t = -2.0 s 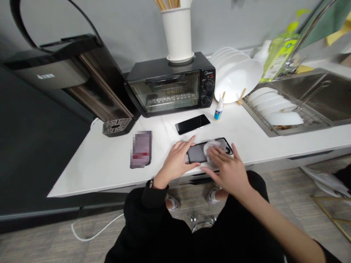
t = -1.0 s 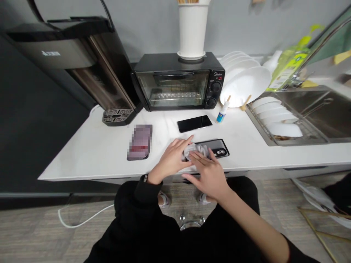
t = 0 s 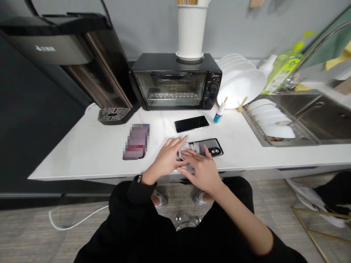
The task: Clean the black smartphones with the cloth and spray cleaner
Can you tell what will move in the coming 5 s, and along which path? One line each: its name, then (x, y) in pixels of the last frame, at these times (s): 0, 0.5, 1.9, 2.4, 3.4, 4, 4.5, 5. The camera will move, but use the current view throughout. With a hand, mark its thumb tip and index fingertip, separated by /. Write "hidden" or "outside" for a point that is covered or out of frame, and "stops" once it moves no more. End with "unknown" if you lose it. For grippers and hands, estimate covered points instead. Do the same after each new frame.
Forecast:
light gray cleaning cloth: (188, 150) (193, 148) (208, 142) (211, 143) (198, 151) (198, 141) (210, 141) (214, 145)
right hand: (180, 169)/(182, 155) (185, 162)/(185, 152) (199, 151)/(199, 145) (203, 150)/(202, 143) (188, 166)/(188, 153) (192, 154)/(190, 145) (197, 151)/(198, 142) (197, 157)/(199, 146)

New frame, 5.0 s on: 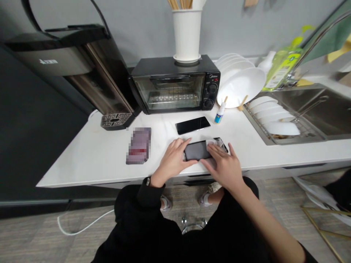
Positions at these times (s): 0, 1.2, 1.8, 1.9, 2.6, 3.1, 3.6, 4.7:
light gray cleaning cloth: (215, 145) (213, 142) (199, 145) (216, 141) (211, 138) (197, 150) (199, 145) (204, 144)
right hand: (199, 159)/(200, 148) (197, 154)/(200, 143) (192, 155)/(191, 148) (199, 148)/(201, 141) (195, 149)/(197, 142) (193, 160)/(192, 151) (191, 159)/(192, 148) (192, 158)/(194, 147)

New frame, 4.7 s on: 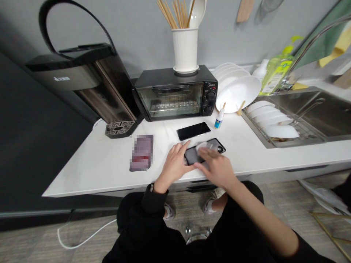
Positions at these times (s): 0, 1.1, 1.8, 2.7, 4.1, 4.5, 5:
light gray cleaning cloth: (206, 148) (204, 154) (198, 154) (207, 146) (202, 144) (204, 141) (216, 141)
right hand: (195, 163)/(196, 152) (199, 163)/(197, 153) (194, 169)/(195, 152) (198, 160)/(197, 151) (189, 161)/(188, 154) (192, 156)/(192, 149) (203, 160)/(202, 148)

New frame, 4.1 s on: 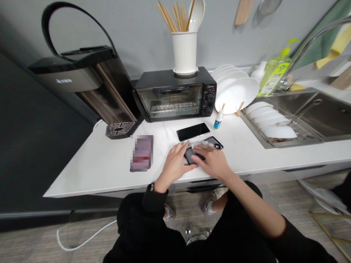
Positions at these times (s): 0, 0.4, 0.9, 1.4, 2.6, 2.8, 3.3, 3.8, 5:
light gray cleaning cloth: (201, 145) (204, 143) (216, 142) (211, 141) (205, 150) (211, 144) (197, 156) (197, 153) (215, 144)
right hand: (189, 162)/(188, 156) (192, 158)/(192, 150) (203, 161)/(202, 150) (195, 158)/(199, 147) (196, 167)/(197, 151) (198, 164)/(200, 149) (194, 171)/(195, 154) (191, 164)/(191, 153) (201, 162)/(202, 150)

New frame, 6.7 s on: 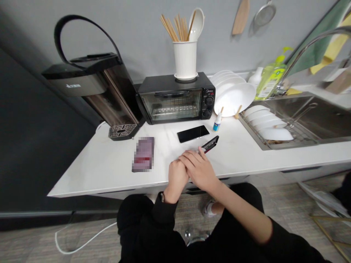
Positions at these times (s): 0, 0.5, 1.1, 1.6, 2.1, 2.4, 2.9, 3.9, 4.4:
light gray cleaning cloth: (194, 153) (209, 145) (208, 147) (213, 143) (204, 149) (202, 151) (202, 150) (204, 148) (206, 147)
right hand: (188, 164)/(180, 158) (200, 160)/(193, 151) (207, 158)/(198, 147) (215, 151)/(210, 140) (199, 168)/(185, 153) (205, 163)/(193, 148) (205, 157)/(199, 148) (196, 169)/(187, 154) (193, 165)/(187, 152)

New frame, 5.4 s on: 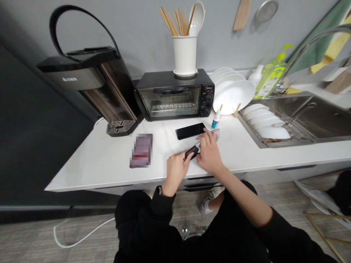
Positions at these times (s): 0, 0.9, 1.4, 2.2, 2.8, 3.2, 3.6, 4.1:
light gray cleaning cloth: (209, 137) (213, 139) (209, 143) (192, 153) (191, 154) (200, 144) (208, 140) (211, 139)
right hand: (200, 154)/(194, 140) (205, 153)/(198, 143) (201, 153)/(197, 144) (198, 158)/(189, 147) (197, 165)/(185, 149) (196, 161)/(190, 145) (204, 153)/(198, 139) (207, 153)/(200, 138)

